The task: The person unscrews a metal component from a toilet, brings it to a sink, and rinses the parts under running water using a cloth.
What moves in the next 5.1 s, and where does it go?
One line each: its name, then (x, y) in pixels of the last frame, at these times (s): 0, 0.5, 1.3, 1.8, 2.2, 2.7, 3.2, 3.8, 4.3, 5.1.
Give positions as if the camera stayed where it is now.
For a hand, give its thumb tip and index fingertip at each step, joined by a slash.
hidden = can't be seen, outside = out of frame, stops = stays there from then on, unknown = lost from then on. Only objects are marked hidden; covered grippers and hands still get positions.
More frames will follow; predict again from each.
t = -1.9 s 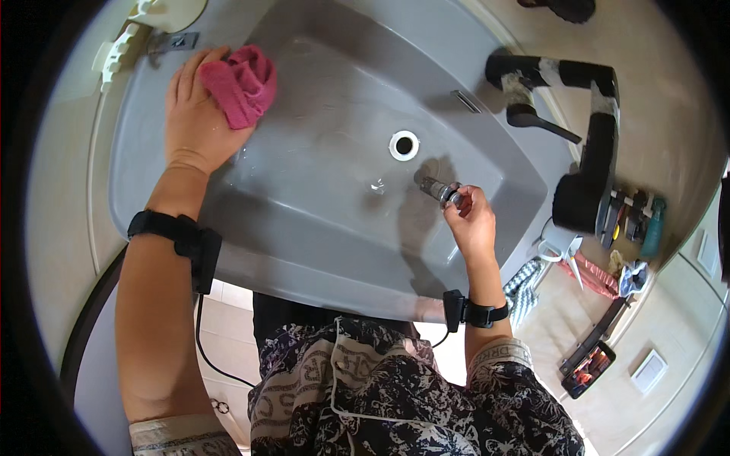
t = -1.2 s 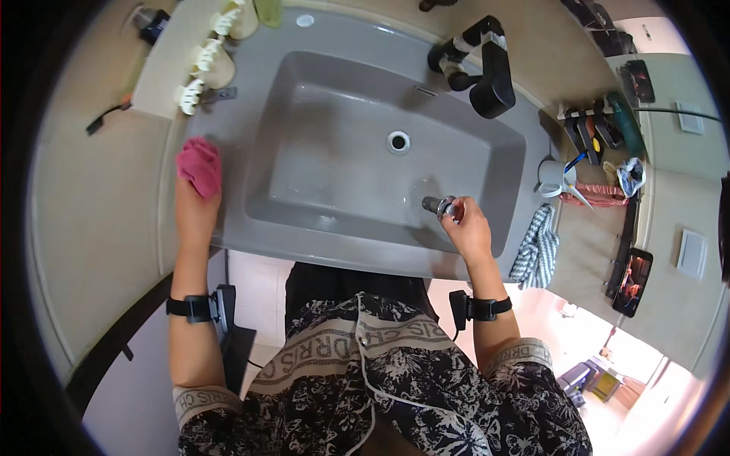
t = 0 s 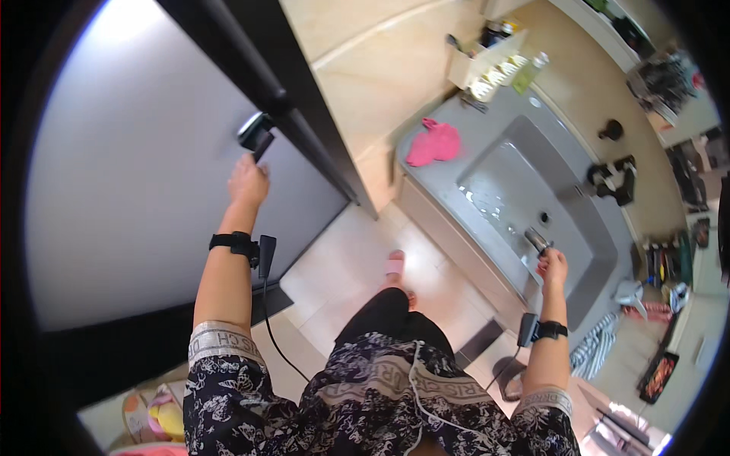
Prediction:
metal drain strainer tube: (535, 238) (509, 236) (276, 123) (298, 89) (314, 92) (317, 110) (309, 97) (292, 84) (294, 49) (306, 80)
chrome drain stopper cap: (546, 250) (522, 251) (286, 126) (306, 88) (320, 91) (322, 109) (313, 96) (296, 83) (300, 45) (308, 83)
black-framed frosted door: (160, 182) (178, 205) (139, 167) (152, 190) (156, 204) (184, 241) stops
left hand: (266, 166)/(256, 157) (259, 163)/(251, 149) (215, 135)/(206, 121) (194, 172)/(183, 161) (182, 185)/(177, 187) (176, 144)/(176, 150) (184, 115)/(184, 120) (252, 31)/(257, 29) (288, 35)/(293, 36) (340, 39)/(351, 40)
right hand: (549, 249)/(547, 251) (529, 249)/(526, 252) (282, 127)/(292, 127) (303, 88)/(311, 87) (317, 90)/(325, 90) (320, 109)/(327, 108) (312, 94)/(316, 97) (292, 84)/(299, 85) (298, 45)/(300, 48) (308, 79)/(305, 88)

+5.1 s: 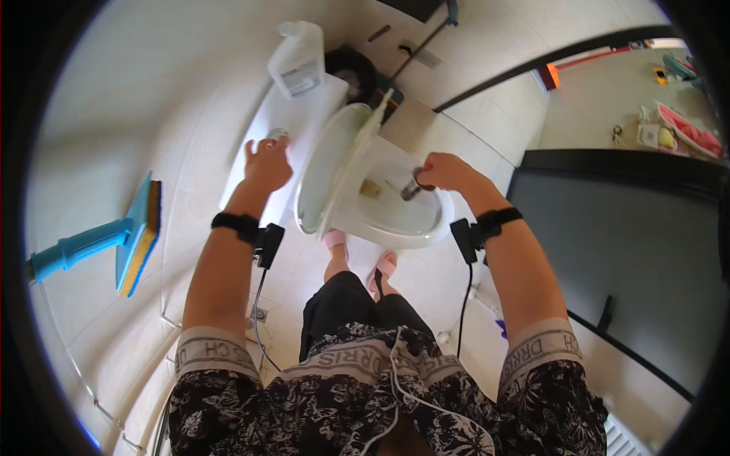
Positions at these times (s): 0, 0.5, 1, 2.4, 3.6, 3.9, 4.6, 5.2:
metal drain strainer tube: (411, 190) (416, 174) (422, 190) (435, 252) (456, 264) (465, 273) (469, 298) (461, 264)
chrome drain stopper cap: (423, 179) (433, 167) (445, 185) (453, 245) (479, 257) (490, 267) (495, 295) (508, 253)
left hand: (282, 163)/(284, 142) (482, 343)/(485, 328) (436, 281)/(426, 276) (426, 283)/(428, 262) (463, 268)/(461, 258) (471, 278)/(469, 268) (478, 306)/(472, 293) (466, 284)/(464, 264)
right hand: (420, 178)/(433, 182) (430, 166)/(442, 173) (446, 180)/(445, 180) (457, 238)/(454, 236) (465, 266)/(475, 246) (478, 275)/(483, 254) (486, 298)/(490, 282) (510, 243)/(508, 233)

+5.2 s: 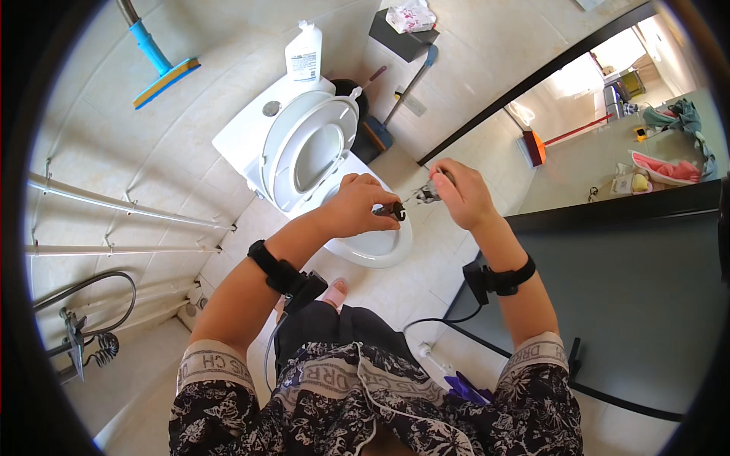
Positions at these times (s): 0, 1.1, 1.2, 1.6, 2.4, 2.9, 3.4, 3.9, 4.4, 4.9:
metal drain strainer tube: (391, 211) (298, 238) (298, 240) (268, 248) (190, 281) (178, 273) (194, 247) (236, 236) (323, 220) (360, 210)
chrome drain stopper cap: (433, 188) (419, 180) (408, 189) (380, 187) (251, 123) (249, 131) (241, 127) stops
left hand: (393, 232)/(395, 215) (301, 250)/(300, 232) (302, 253)/(300, 234) (275, 261)/(270, 240) (199, 290)/(185, 272) (185, 283)/(174, 266) (203, 255)/(187, 237) (247, 246)/(228, 226) (318, 230)/(310, 210) (200, 345)/(179, 335)
right hand: (435, 177)/(436, 176) (412, 173)/(426, 179) (402, 186)/(419, 188) (379, 174)/(390, 181) (249, 135)/(263, 112) (256, 147)/(264, 109) (213, 238)/(212, 222) (240, 254)/(246, 231) (319, 224)/(331, 217) (364, 201)/(363, 214)

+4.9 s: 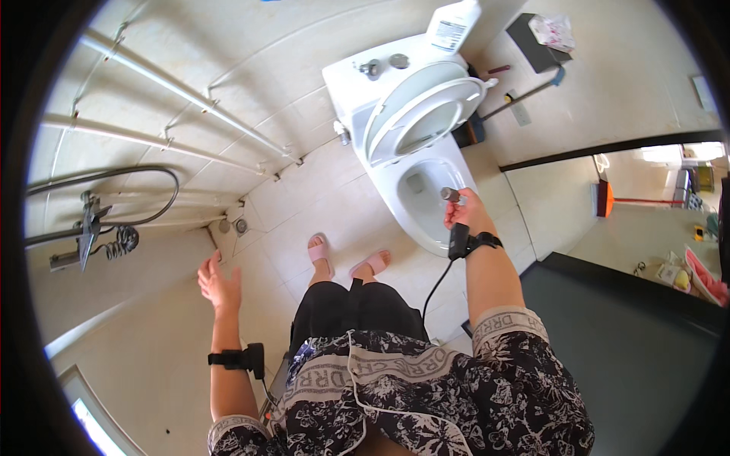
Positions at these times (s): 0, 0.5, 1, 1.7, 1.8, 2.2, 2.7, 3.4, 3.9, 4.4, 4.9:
metal drain strainer tube: (452, 196) (463, 185) (474, 194) (482, 204) (479, 204) (454, 206) (474, 201) (494, 204) (492, 196) (486, 189) (476, 190)
handheld sprayer with coiled hose: (64, 260) (64, 260) (66, 263) (155, 250) (179, 239) (411, 200) (298, 252) (115, 224) (114, 226) (96, 272) (93, 269)
left hand: (235, 271)/(216, 254) (98, 300)/(97, 301) (76, 252)/(73, 256) (187, 263)/(188, 256) (210, 254)/(210, 249) (421, 212)/(404, 213) (297, 260)/(287, 247) (138, 222)/(128, 212) (137, 222)/(128, 211) (116, 267)/(102, 259) (113, 263)/(109, 261)
right hand: (460, 190)/(453, 201) (473, 180)/(465, 191) (482, 186)/(475, 199) (488, 195)/(480, 201) (485, 195)/(477, 200) (462, 200)/(460, 203) (483, 199)/(474, 203) (507, 203)/(496, 209) (505, 195)/(496, 203) (500, 187)/(490, 195) (485, 186)/(477, 195)

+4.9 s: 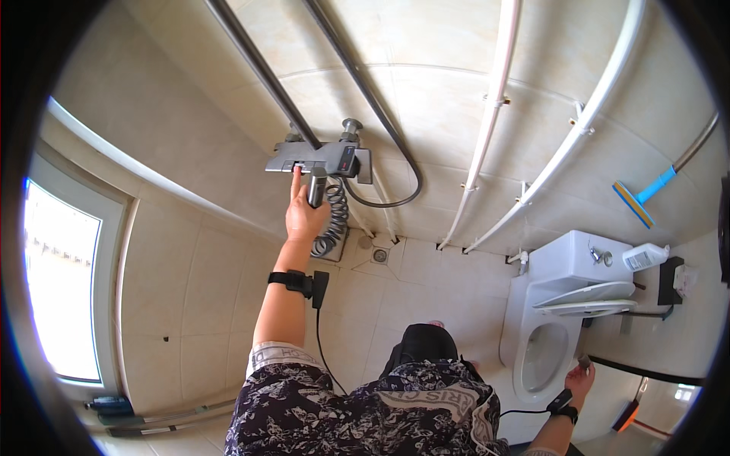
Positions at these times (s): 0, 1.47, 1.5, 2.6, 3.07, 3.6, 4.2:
metal drain strainer tube: (585, 363) (554, 350) stops
handheld sprayer with coiled hose: (317, 188) (567, 348) (567, 348) (566, 345) (565, 345) (564, 344) (565, 338)
left hand: (325, 201)/(317, 192) (573, 347)/(560, 352) (573, 346)/(561, 352) (572, 341)/(560, 350) (571, 341)/(559, 350) (571, 339)/(559, 350) (572, 334)/(560, 345)
right hand: (591, 363)/(584, 366) (556, 354)/(549, 355) (556, 353)/(549, 354) (551, 346)/(553, 347) (551, 347)/(557, 346) (553, 352)/(546, 350) (556, 351)/(549, 351)

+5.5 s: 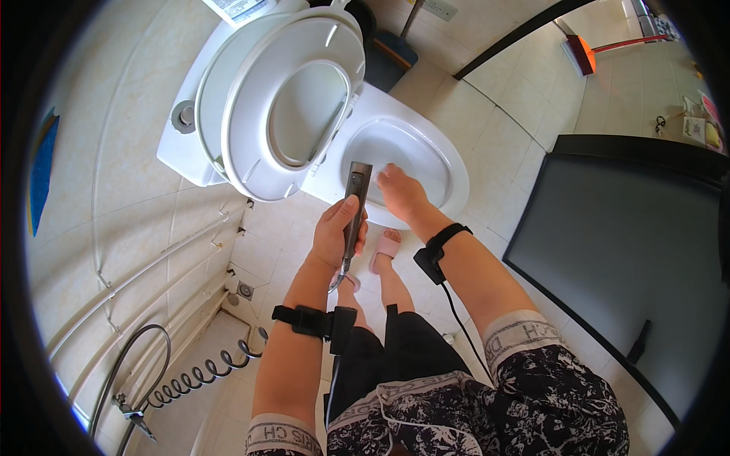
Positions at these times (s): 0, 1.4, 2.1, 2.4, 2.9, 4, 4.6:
right hand: (388, 191)/(382, 180) (394, 169)/(387, 176) (389, 171)/(385, 176) (387, 172)/(385, 176) (384, 181)/(385, 163) (394, 173)/(384, 176) (391, 171)/(385, 175)

